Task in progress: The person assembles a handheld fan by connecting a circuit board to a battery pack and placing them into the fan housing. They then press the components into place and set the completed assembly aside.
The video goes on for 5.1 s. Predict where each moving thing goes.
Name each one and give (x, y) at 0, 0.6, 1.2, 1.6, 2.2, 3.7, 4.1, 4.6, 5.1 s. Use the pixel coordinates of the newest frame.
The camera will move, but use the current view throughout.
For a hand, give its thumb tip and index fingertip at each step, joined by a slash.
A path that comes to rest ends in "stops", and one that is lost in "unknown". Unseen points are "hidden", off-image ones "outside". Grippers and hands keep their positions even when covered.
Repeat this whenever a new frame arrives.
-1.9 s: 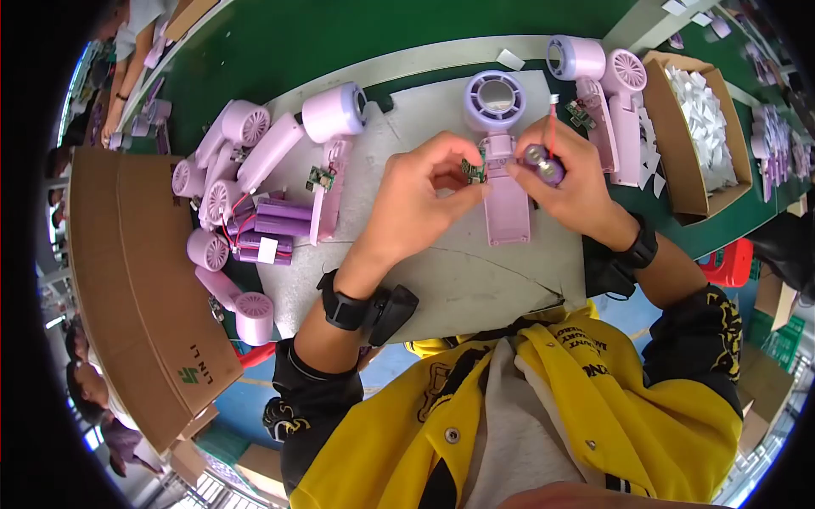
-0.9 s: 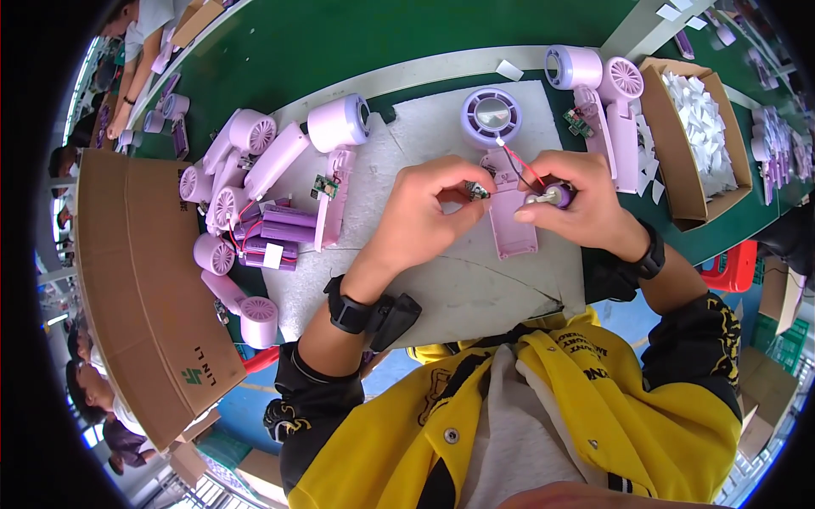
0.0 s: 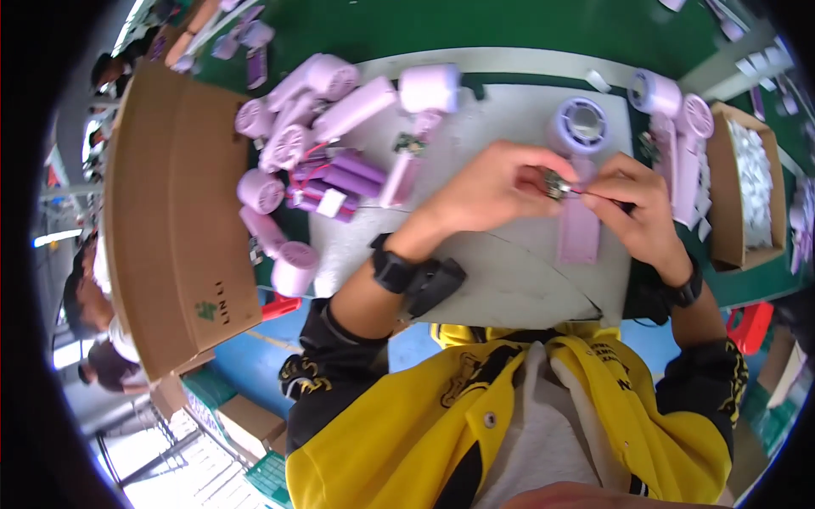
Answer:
small green circuit board: (555, 186) (583, 182) (605, 171) (600, 172) (607, 176) (613, 175) (618, 163) (591, 192) (564, 214)
purple battery pack: (624, 204) (637, 204) hidden hidden hidden (640, 188) (649, 175) (628, 206) (602, 235)
left hand: (561, 208)/(571, 186) (572, 207)/(584, 177) (598, 197)/(605, 167) (594, 198)/(603, 167) (596, 196)/(614, 166) (593, 198)/(603, 178) (596, 185)/(602, 169) (569, 206)/(582, 185) (542, 216)/(561, 197)
right hand: (589, 199)/(586, 189) (604, 205)/(603, 197) (623, 183)/(626, 182) (616, 187)/(621, 186) (618, 189)/(624, 186) (606, 186)/(604, 160) (622, 173)/(619, 152) (598, 202)/(600, 185) (574, 225)/(577, 203)

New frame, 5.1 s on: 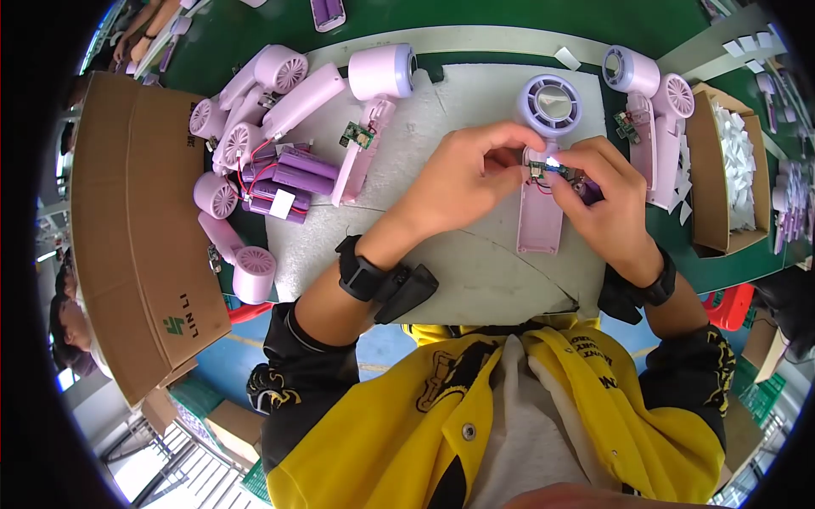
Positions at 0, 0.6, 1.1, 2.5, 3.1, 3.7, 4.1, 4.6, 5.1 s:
small green circuit board: (545, 169) (569, 157) (576, 138) (568, 118) (566, 115) (568, 115) (570, 115) (558, 128) (555, 151)
purple battery pack: (587, 190) (604, 181) (625, 153) (605, 155) (603, 155) (613, 157) (613, 157) (612, 188) (616, 202)
left hand: (521, 172)/(541, 151) (547, 162)/(569, 145) (582, 153)/(599, 143) (566, 142)/(581, 120) (564, 137)/(580, 115) (564, 136)/(579, 114) (568, 139)/(582, 117) (558, 150)/(571, 126) (557, 169)/(572, 145)
right hand: (556, 180)/(558, 157) (582, 167)/(585, 151) (602, 141)/(606, 138) (627, 162)/(627, 151) (633, 161)/(631, 151) (648, 152)/(647, 141) (733, 142)/(737, 122) (618, 200)/(599, 135) (632, 253)/(600, 160)

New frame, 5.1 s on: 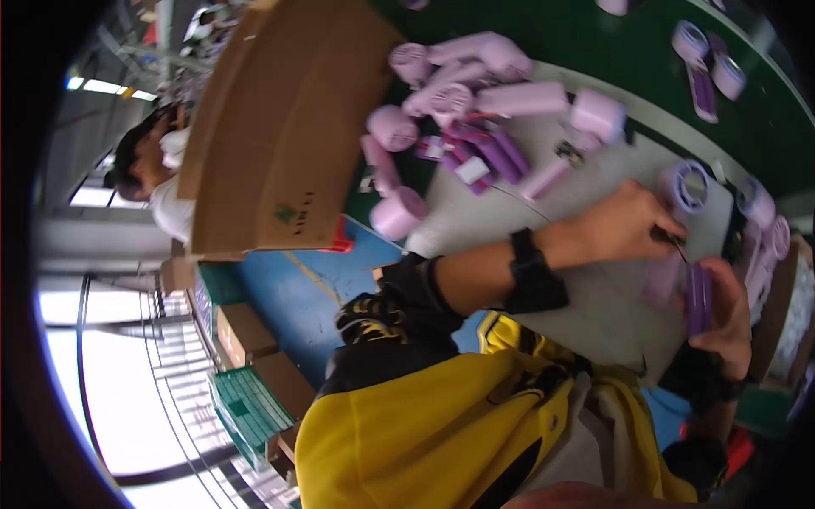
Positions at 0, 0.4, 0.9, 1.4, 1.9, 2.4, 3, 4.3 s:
pink handheld fan housing: (675, 234) (675, 234) (675, 234) (699, 220) (699, 216) (696, 214) (702, 210) (684, 237)
small green circuit board: (670, 238) (668, 243) (691, 257) hidden hidden hidden (675, 244) hidden
purple battery pack: (699, 300) (685, 312) (698, 325) (683, 289) (685, 286) (685, 286) (674, 267) (674, 287)
left hand: (665, 254)/(684, 239) (650, 253)/(676, 234) (684, 274)/(703, 259) (684, 258)/(698, 244) (689, 257)/(699, 244) (687, 259)/(701, 245) (659, 269)/(689, 234) (677, 270)/(698, 245)
right hand: (691, 351)/(699, 262) (667, 366)/(678, 275) (687, 366)/(708, 294) (679, 326)/(698, 266) (686, 328)/(699, 279) (685, 324)/(697, 285) (665, 299)/(684, 268) (673, 315)/(690, 257)

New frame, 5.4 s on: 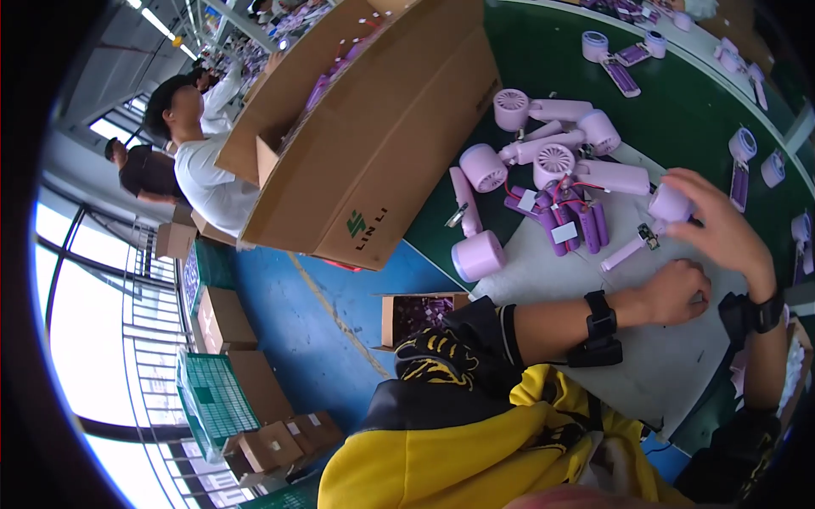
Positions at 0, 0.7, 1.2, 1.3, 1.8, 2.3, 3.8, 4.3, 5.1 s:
pink handheld fan housing: (653, 225) (702, 239) (709, 315) (704, 319) (683, 353) (685, 349) (690, 314) stops
small green circuit board: (648, 237) (715, 246) hidden hidden hidden (706, 321) hidden hidden (692, 321)
purple battery pack: (595, 227) (595, 227) (595, 227) (595, 227) (589, 223) (707, 265) (707, 356) (707, 354) hidden
left hand: (695, 311)/(699, 303) (695, 307)/(696, 300) (707, 333)/(715, 300) (701, 332)/(717, 297) (683, 327)/(698, 301) (699, 346)/(711, 326) (683, 340)/(698, 330) (683, 332)/(694, 331) (685, 330)/(698, 327)
right hand: (682, 233)/(671, 181) (719, 248)/(714, 197) (729, 290)/(724, 248) (700, 265)/(690, 214) (583, 246)/(584, 204) (701, 265)/(700, 229) (702, 352)/(708, 327) (698, 347)/(704, 338) (710, 344)/(714, 326)

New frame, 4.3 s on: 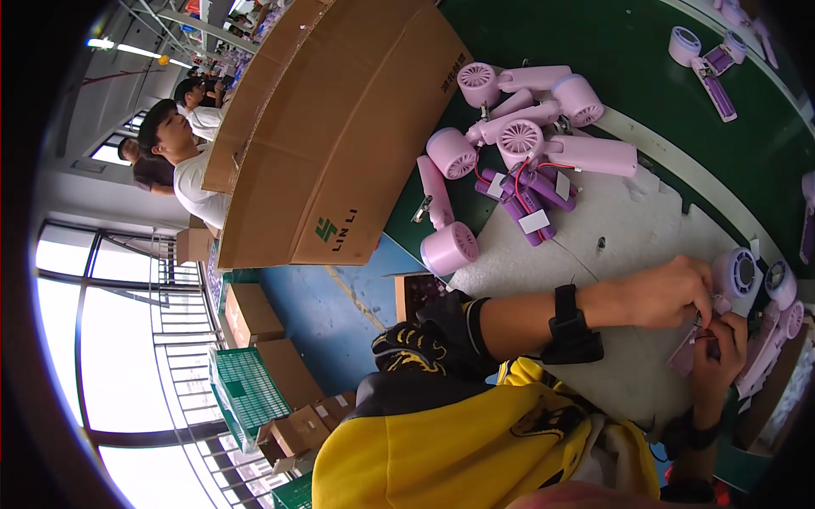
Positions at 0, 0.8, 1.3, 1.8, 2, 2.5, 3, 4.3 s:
small green circuit board: hidden (698, 308) (667, 292) (660, 295) (657, 296) (662, 283) (680, 292) (713, 324)
left hand: (687, 320)/(700, 320) (690, 318)/(704, 316) (673, 327)/(684, 304) (674, 302)/(671, 295) (678, 297)/(673, 293) (666, 307)/(680, 299) (667, 309)/(690, 286) (688, 324)/(708, 313)
right hand: (706, 334)/(713, 326) (720, 331)/(724, 312) (699, 321)/(705, 301) (686, 317)/(696, 308) (685, 312)/(693, 305) (670, 317)/(678, 304) (675, 321)/(686, 310) (709, 328)/(725, 310)

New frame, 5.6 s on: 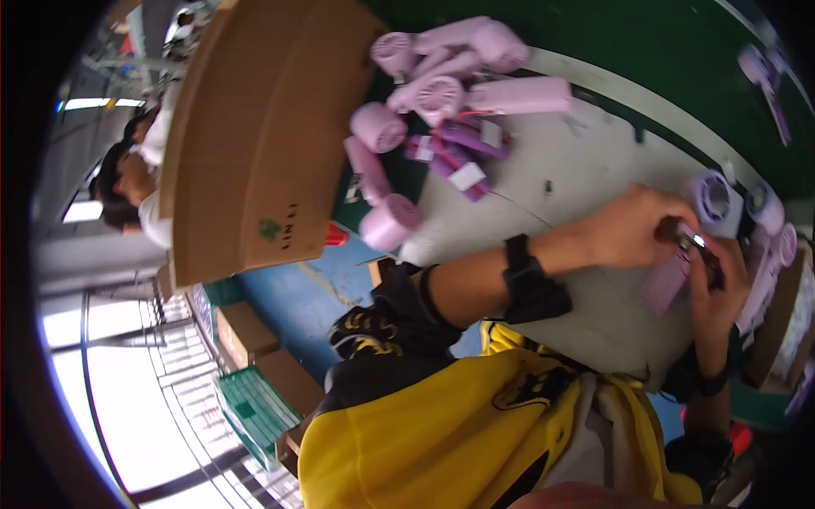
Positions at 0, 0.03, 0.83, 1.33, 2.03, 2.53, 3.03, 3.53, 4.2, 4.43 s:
small green circuit board: (688, 242) (686, 240) (664, 236) (697, 244) (683, 238) (685, 259) (692, 266) (686, 256) (685, 233) (687, 225)
purple battery pack: (713, 271) (711, 273) (683, 274) (720, 264) (704, 279) (698, 289) (704, 297) (701, 287) (704, 268) (708, 266)
left hand: (666, 254)/(691, 230) (661, 252)/(687, 228) (646, 239)/(675, 216) (682, 241)/(706, 240) (666, 246)/(692, 242) (667, 264)/(695, 253) (675, 272)/(702, 261) (670, 262)/(698, 251) (672, 246)/(695, 235) (675, 239)/(698, 227)
right hand: (699, 253)/(702, 237) (694, 253)/(699, 236) (667, 250)/(679, 232) (704, 249)/(711, 240) (713, 278)/(719, 246) (716, 307)/(721, 296) (719, 316)/(721, 299) (716, 305)/(717, 293) (717, 283)/(720, 277) (729, 277)/(732, 271)

